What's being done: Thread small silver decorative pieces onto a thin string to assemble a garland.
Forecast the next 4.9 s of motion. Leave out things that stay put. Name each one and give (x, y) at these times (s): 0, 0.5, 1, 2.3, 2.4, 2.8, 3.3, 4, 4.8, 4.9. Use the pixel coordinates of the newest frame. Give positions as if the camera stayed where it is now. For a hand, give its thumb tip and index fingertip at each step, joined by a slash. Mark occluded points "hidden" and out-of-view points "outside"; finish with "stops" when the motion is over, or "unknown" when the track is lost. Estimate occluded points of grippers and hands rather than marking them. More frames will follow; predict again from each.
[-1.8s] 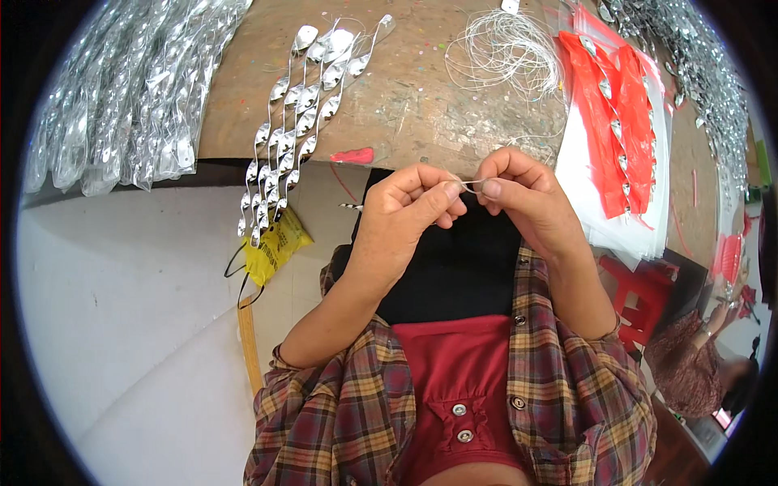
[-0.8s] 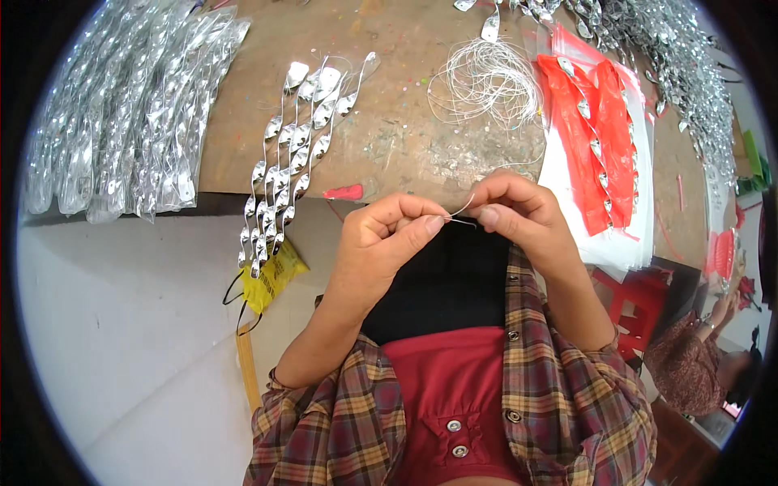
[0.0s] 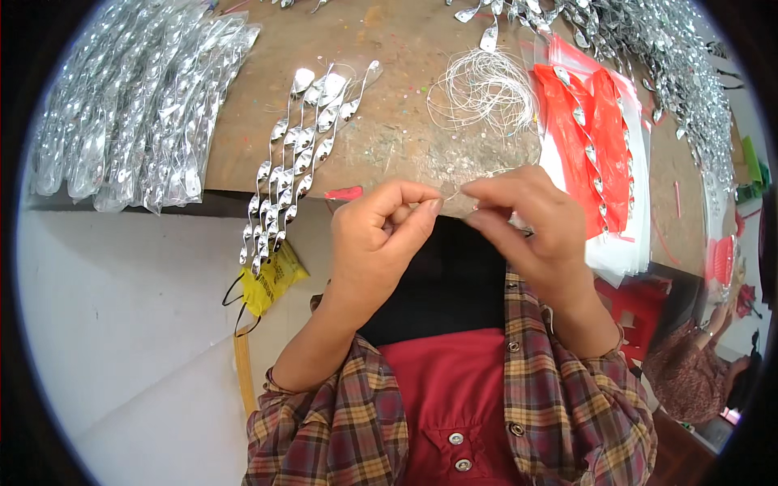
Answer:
short thin white string: (451, 196) (487, 199) (474, 192) (452, 196) (453, 196) (453, 198) (449, 205) stops
left hand: (428, 207)/(429, 202) (464, 219)/(467, 209) (455, 199)/(460, 188) (437, 204)/(440, 195) (439, 201)/(444, 193) (439, 199)/(442, 198) (441, 213)/(438, 209) stops
right hand: (486, 210)/(482, 186) (491, 200)/(492, 187) (481, 200)/(481, 193) (458, 198)/(452, 194) (460, 198)/(456, 195) (461, 205)/(459, 201) (460, 200)/(464, 195) (464, 203)/(464, 198) (466, 206)/(465, 199) (472, 204)/(470, 197)

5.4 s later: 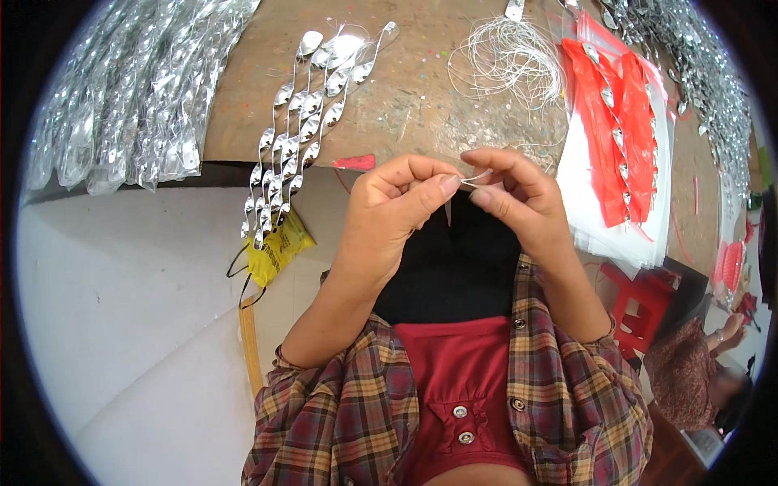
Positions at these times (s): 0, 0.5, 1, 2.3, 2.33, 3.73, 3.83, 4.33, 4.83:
twisted silver strip: (364, 194) (367, 195) (448, 162) hidden hidden hidden hidden hidden hidden
twisted silver strip: hidden hidden hidden (540, 10) (538, 17) (438, 159) (445, 160) (438, 158) (460, 159)
short thin white string: (474, 179) (493, 172) (547, 121) hidden hidden hidden hidden hidden hidden
short thin white string: hidden hidden hidden hidden hidden (505, 175) (489, 164) (492, 169) (507, 188)
left hand: (451, 181)/(453, 177) (466, 213)/(483, 196) (424, 192)/(424, 170) (378, 117)/(379, 72) (396, 120)/(399, 69) (473, 198)/(466, 174) (475, 199)/(473, 175) (462, 190)/(460, 193) (451, 184)/(452, 147)
right hand: (480, 193)/(473, 160) (502, 154)/(502, 153) (597, 121)/(591, 111) (552, 29)/(536, 33) (559, 46)/(542, 50) (514, 176)/(509, 179) (502, 167)/(491, 169) (514, 165)/(508, 138) (525, 178)/(523, 174)

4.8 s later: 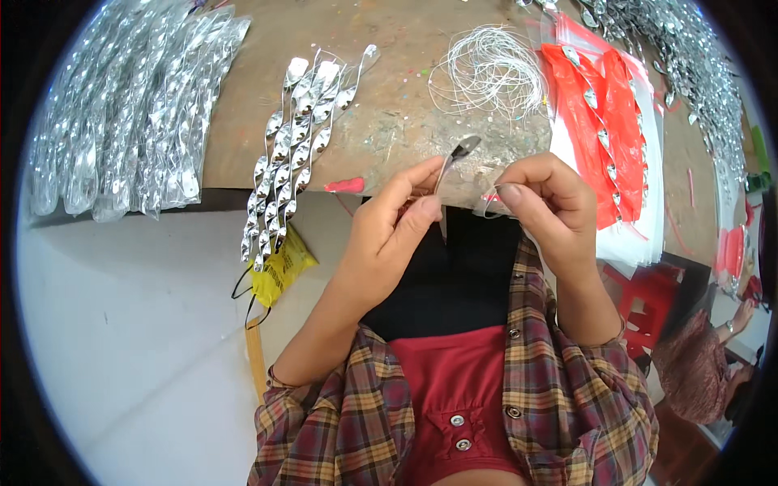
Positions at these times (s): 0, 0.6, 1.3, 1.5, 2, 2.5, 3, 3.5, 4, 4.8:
twisted silver strip: (442, 177) (445, 182) (443, 182) (442, 181) (454, 196) (461, 201) (466, 200) (470, 199) (450, 264) (415, 219)
short thin white string: (489, 202) (494, 205) (497, 205) (495, 206) (491, 208) (478, 182) (487, 187) (496, 192) (483, 247) (461, 205)
left hand: (434, 202)/(435, 166) (438, 213)/(440, 182) (433, 210)/(436, 181) (433, 211)/(436, 181) (442, 221)/(443, 188) (456, 182)/(465, 171) (463, 173)/(470, 175) (462, 211)/(468, 195) (451, 282)/(468, 247) (413, 226)/(421, 217)
right hand: (505, 191)/(504, 186) (502, 177)/(501, 177) (503, 176)/(504, 175) (501, 178)/(503, 178) (496, 174)/(495, 170) (494, 190)/(489, 182) (485, 190)/(470, 183) (519, 182)/(501, 181) (522, 219)/(508, 219) (519, 173)/(504, 182)

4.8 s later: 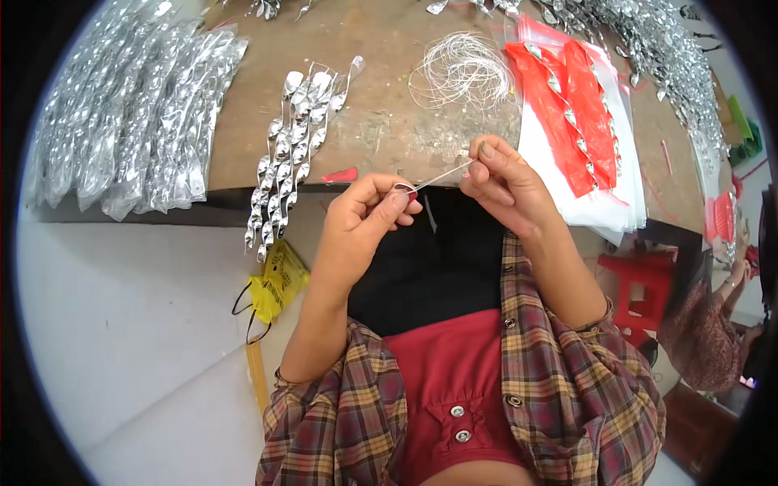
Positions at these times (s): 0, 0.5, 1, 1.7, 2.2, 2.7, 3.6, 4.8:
twisted silver strip: (404, 192) (427, 209) (435, 203) (346, 227) stops
left hand: (402, 197)/(409, 191) (420, 216)/(428, 206) (431, 180)/(436, 181) (434, 187)/(437, 186) (427, 171)/(433, 167) (434, 180)/(435, 177) (435, 178)/(440, 171) (429, 178)/(432, 179)
right hand: (489, 143)/(477, 153) (478, 140)/(467, 149) (467, 152)/(459, 159) (453, 179)/(450, 168) (450, 171)/(447, 167) (456, 166)/(450, 161) (453, 169)/(451, 163) (457, 176)/(454, 171)

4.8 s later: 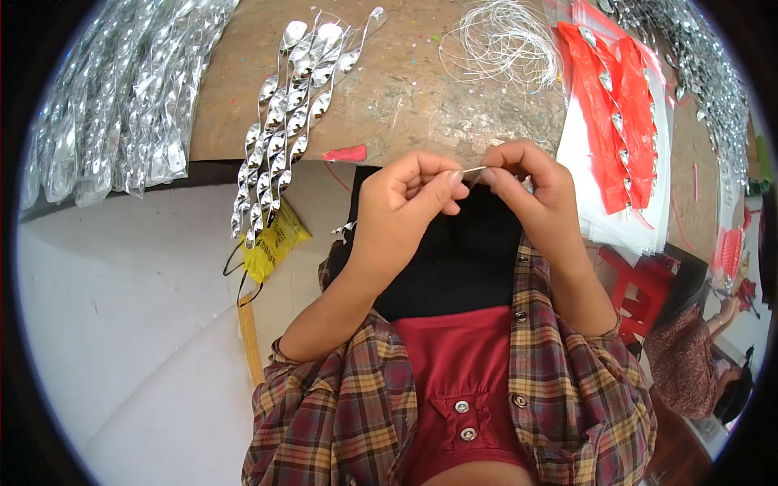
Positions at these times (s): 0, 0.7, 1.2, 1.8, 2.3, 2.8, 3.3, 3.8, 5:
short thin white string: (473, 170) (480, 168) (481, 173) (480, 170) (472, 174) (476, 179) (482, 186) (480, 180) (509, 172)
left hand: (456, 177)/(459, 176) (461, 176)/(472, 167) (465, 182)/(472, 177) (469, 178)/(474, 176) (467, 187)/(465, 182) (467, 180)/(472, 177) (466, 185)/(470, 184) (466, 181)/(469, 174) (469, 228)/(491, 194)
right hand: (489, 176)/(486, 169) (493, 167)/(492, 168) (494, 179)/(491, 172) (495, 174)/(491, 169) (487, 179)/(488, 164) (492, 177)/(493, 169) (490, 180)/(488, 169) (495, 176)/(496, 170) (542, 122)/(540, 116)

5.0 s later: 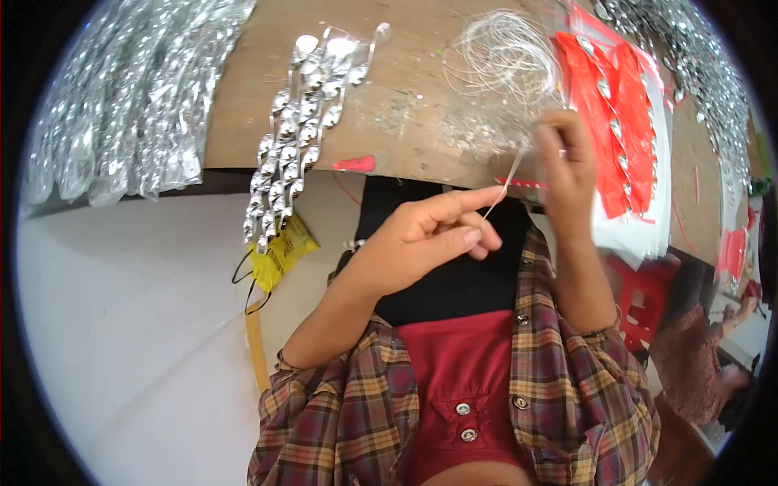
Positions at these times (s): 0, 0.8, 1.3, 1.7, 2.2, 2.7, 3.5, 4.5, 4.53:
twisted silver strip: (356, 244) (290, 63) (283, 103) (283, 103) hidden hidden hidden hidden hidden
twisted silver strip: hidden hidden hidden outside (538, 15) (438, 153) (400, 135) (475, 163) (474, 164)
short thin white string: hidden hidden hidden hidden hidden hidden (512, 101) (512, 151) (511, 151)
left hand: (472, 234)/(493, 202) (282, 69)/(279, 55) (265, 141)/(264, 124) (269, 143)/(265, 123) (317, 136)/(317, 106) (341, 92)/(364, 69) (410, 145)/(407, 125) (470, 193)/(478, 144) (470, 194)/(479, 144)
right hand: (540, 132)/(539, 126) (546, 148)/(542, 133) (546, 132)/(542, 123) (546, 18)/(543, 11) (604, 70)/(591, 74) (551, 245)/(543, 251) (533, 123)/(524, 112) (527, 164)/(526, 136) (527, 162)/(525, 134)

